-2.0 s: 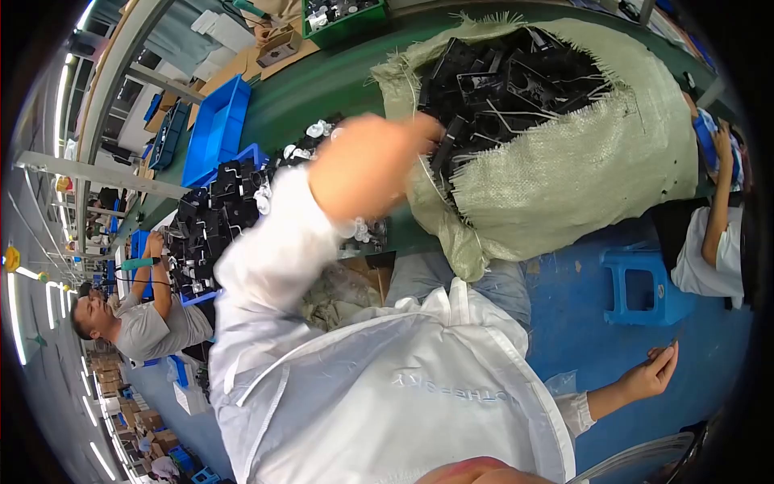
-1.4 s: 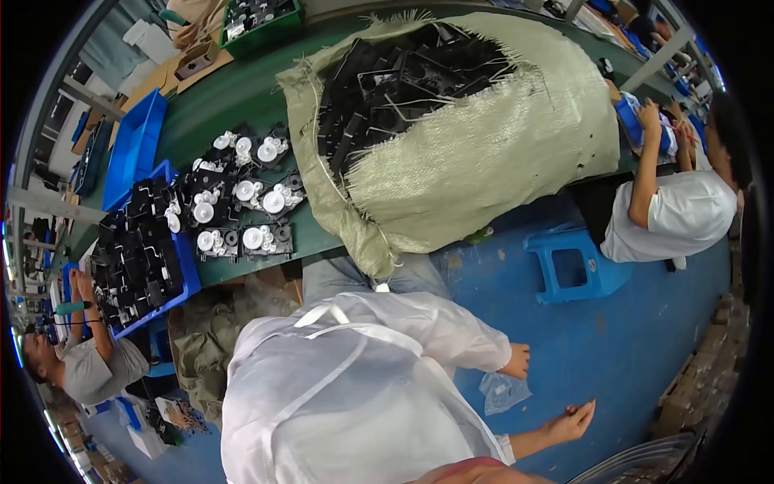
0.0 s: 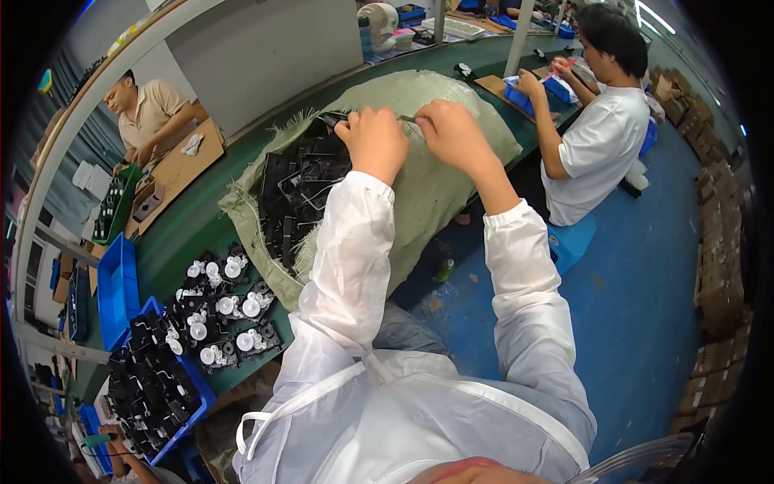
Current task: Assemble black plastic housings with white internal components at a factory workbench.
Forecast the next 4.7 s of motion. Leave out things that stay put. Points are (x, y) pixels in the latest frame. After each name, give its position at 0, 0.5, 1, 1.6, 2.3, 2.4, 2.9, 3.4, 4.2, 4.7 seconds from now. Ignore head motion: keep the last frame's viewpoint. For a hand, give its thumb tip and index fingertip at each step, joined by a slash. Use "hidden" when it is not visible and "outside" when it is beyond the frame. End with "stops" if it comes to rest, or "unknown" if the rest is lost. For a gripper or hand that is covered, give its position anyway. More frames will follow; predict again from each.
green woven sack of black parts: (363, 175) (367, 184) (364, 181) (367, 180) (364, 195) (364, 198) (351, 200) stops
small metal cutting blade: (408, 119) (421, 117) (422, 127) (438, 158) (488, 157) (494, 170) (541, 228) (556, 223) (527, 221) (527, 226)
black housing with white gears: (464, 70) (464, 70) (464, 70) (464, 70) (464, 70) (464, 70) (464, 70) (183, 223) (237, 267) (235, 265)
left hand: (397, 128)/(384, 128) (402, 134)/(399, 136) (405, 155)/(399, 155) (404, 172)/(408, 162) (459, 225)/(453, 219) (466, 248)/(456, 227) (197, 225)/(195, 232) (185, 233)/(185, 241) (238, 286)/(238, 293) (218, 280)/(213, 280)
right hand: (423, 121)/(421, 122) (442, 124)/(439, 125) (445, 135)/(440, 136) (463, 168)/(458, 164) (506, 171)/(501, 163) (509, 185)/(503, 178) (531, 226)/(527, 218) (560, 236)/(559, 230) (527, 226)/(524, 219) (530, 233)/(526, 225)

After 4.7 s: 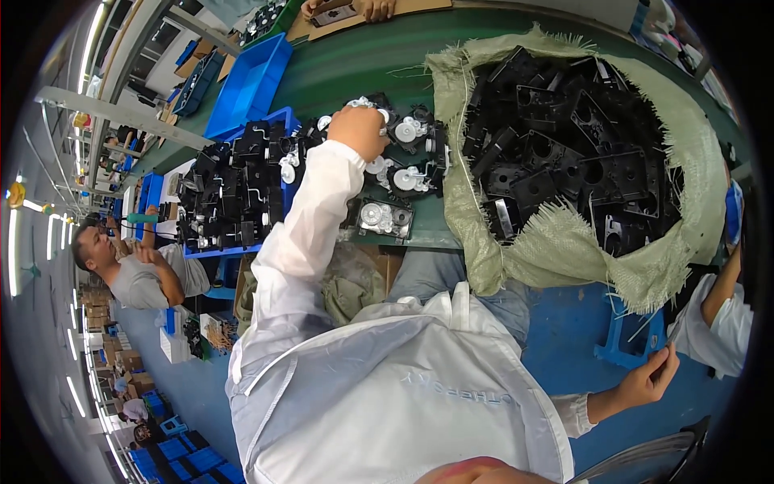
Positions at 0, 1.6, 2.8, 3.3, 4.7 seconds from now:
small metal cutting blade: (669, 342) (666, 350) (680, 353) (627, 464) (662, 339)
left hand: (382, 132)/(376, 129) (361, 112)/(358, 111) (483, 231)/(482, 225) (554, 394)/(557, 392) (393, 76)/(383, 76)
right hand: (665, 351)/(669, 340) (660, 361)/(663, 352) (672, 367)/(676, 358) (619, 472)/(622, 464) (660, 351)/(661, 344)

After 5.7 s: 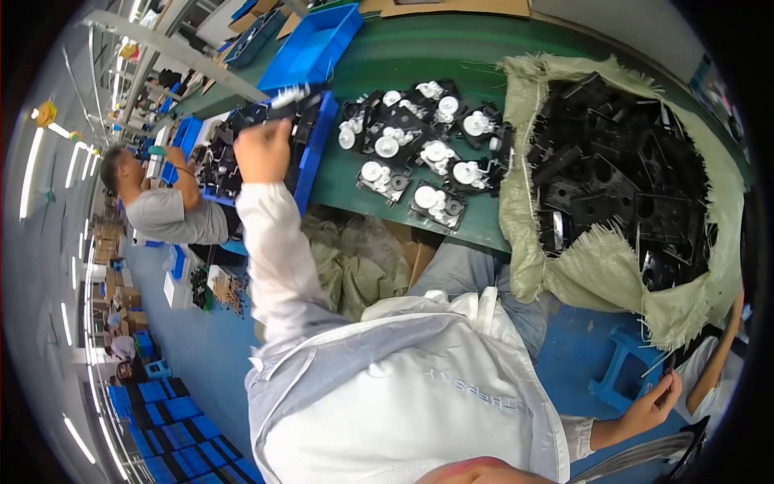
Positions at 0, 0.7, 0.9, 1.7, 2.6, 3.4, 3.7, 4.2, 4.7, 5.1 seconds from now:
green woven sack of black parts: (619, 194) (619, 194) (619, 194) (619, 194) (619, 194) (619, 194) (619, 194) (619, 194) (637, 207) (643, 213)
small metal cutting blade: (672, 365) (677, 364) (680, 353) (673, 355) (676, 360) (697, 375) (711, 346) (743, 221) (722, 189) (717, 188)
black housing with white gears: (290, 100) (336, 163) stops
left hand: (287, 126)/(278, 128) (329, 195)/(327, 198) (324, 202)/(323, 204) (351, 244)/(352, 250) (399, 244)/(381, 256) (603, 369)/(615, 360) (589, 374)/(599, 365) (711, 219)/(701, 190) (705, 202)/(695, 180) (707, 190)/(699, 181)
right hand: (668, 380)/(670, 372) (673, 379)/(678, 368) (675, 371)/(680, 360) (671, 369)/(673, 359) (673, 369)/(674, 363) (693, 389)/(695, 384) (709, 364)/(710, 360) unknown

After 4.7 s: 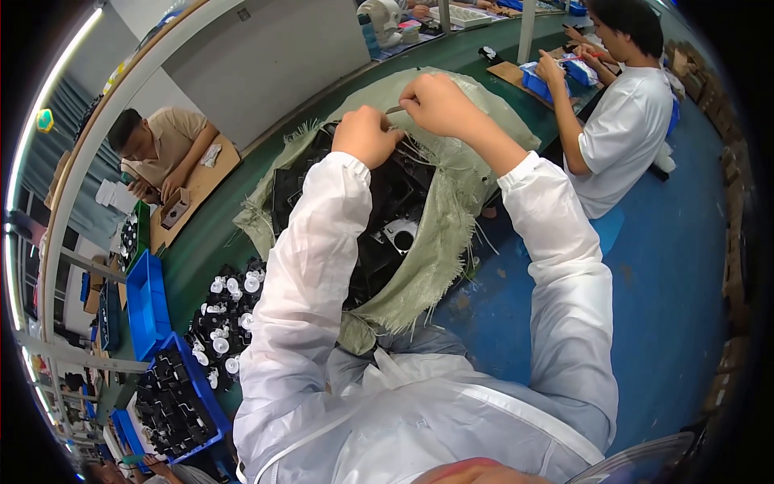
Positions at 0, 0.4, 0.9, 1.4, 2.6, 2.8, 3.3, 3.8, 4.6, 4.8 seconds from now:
green woven sack of black parts: (387, 200) (388, 199) (372, 205) (372, 205) (389, 189) (387, 191) (363, 219) stops
small metal cutting blade: (394, 109) (388, 117) (533, 153) (595, 263) (436, 165) (451, 194) (602, 312) hidden hidden hidden
left hand: (396, 135)/(378, 137) (385, 131)/(377, 135) (484, 220)/(485, 214) (529, 328)/(531, 321) (421, 179)/(409, 183) (419, 188)/(412, 189) (535, 369)/(533, 367) (515, 316)/(526, 290) (504, 311)/(501, 310) (484, 334)/(492, 320)
right hand: (410, 104)/(409, 104) (405, 114)/(403, 116) (546, 171)/(540, 160) (600, 277)/(599, 268) (457, 171)/(451, 163) (461, 194)/(456, 187) (602, 325)/(603, 319) (557, 316)/(555, 305) (536, 314)/(532, 305) (527, 324)/(525, 315)

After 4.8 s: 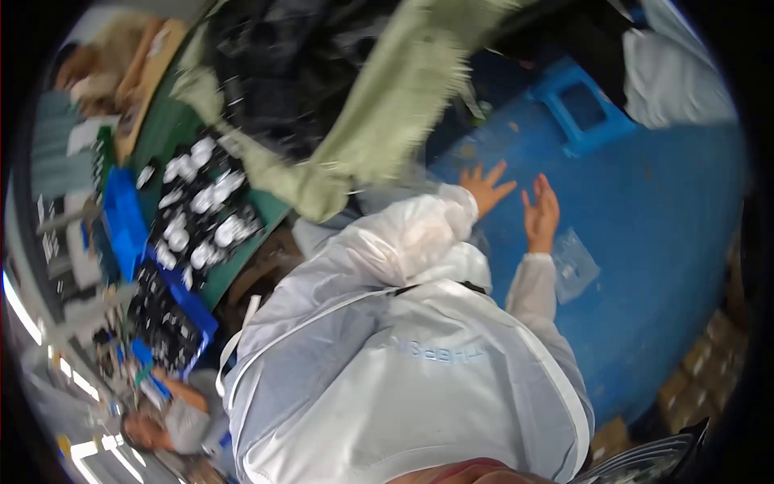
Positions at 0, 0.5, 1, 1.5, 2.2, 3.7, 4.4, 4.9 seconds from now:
black housing with white gears: (148, 175) (148, 175) (148, 175) (135, 179) (186, 160) hidden hidden hidden
black plastic housing cover: hidden hidden hidden hidden hidden (268, 58) (268, 58) (257, 71)
left hand: (493, 194)/(505, 179) (146, 202)/(142, 194) (147, 216)/(136, 193) (139, 195)/(122, 177) (198, 172)/(184, 165) (210, 258)/(188, 260) (208, 222)/(175, 232) (194, 232)/(166, 241)
right hand: (544, 191)/(543, 180) (518, 166)/(514, 160) (546, 198)/(543, 195) (564, 203)/(560, 199) (638, 165)/(633, 154) unknown

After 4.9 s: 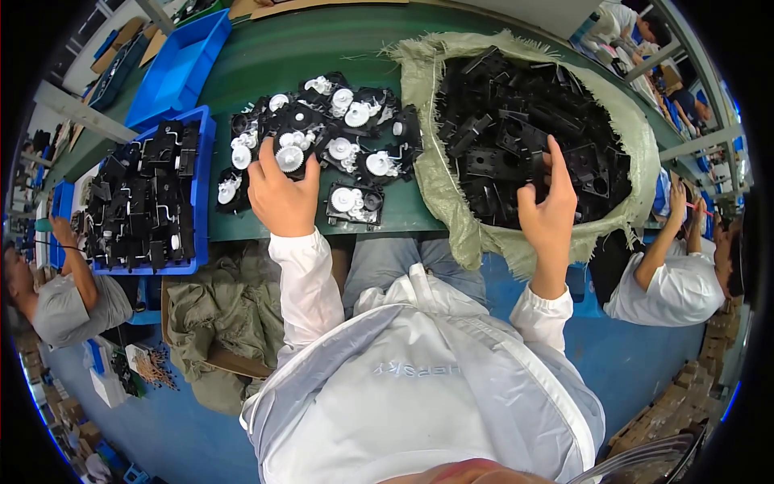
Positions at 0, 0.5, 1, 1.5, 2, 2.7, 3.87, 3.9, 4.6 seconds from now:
black housing with white gears: (293, 151) (401, 167) (459, 166) (465, 181) (438, 172) (436, 173) (495, 152) (487, 155) (462, 235)
black plastic housing cover: (525, 148) (482, 162) (514, 176) (516, 183) (473, 176) (462, 183) (510, 162) (504, 164) (474, 251)
left hand: (307, 163)/(274, 139) (403, 195)/(375, 142) (443, 199)/(411, 129) (458, 223)/(388, 120) (433, 194)/(374, 124) (435, 193)/(386, 133) (482, 202)/(473, 148) (481, 207)/(475, 153) (432, 265)/(440, 221)
right hand: (526, 193)/(546, 144) (504, 182)/(495, 140) (526, 177)/(499, 139) (532, 179)/(499, 145) (503, 176)/(465, 144) (470, 179)/(440, 145) (519, 200)/(511, 131) (514, 201)/(505, 132) (516, 201)/(469, 178)

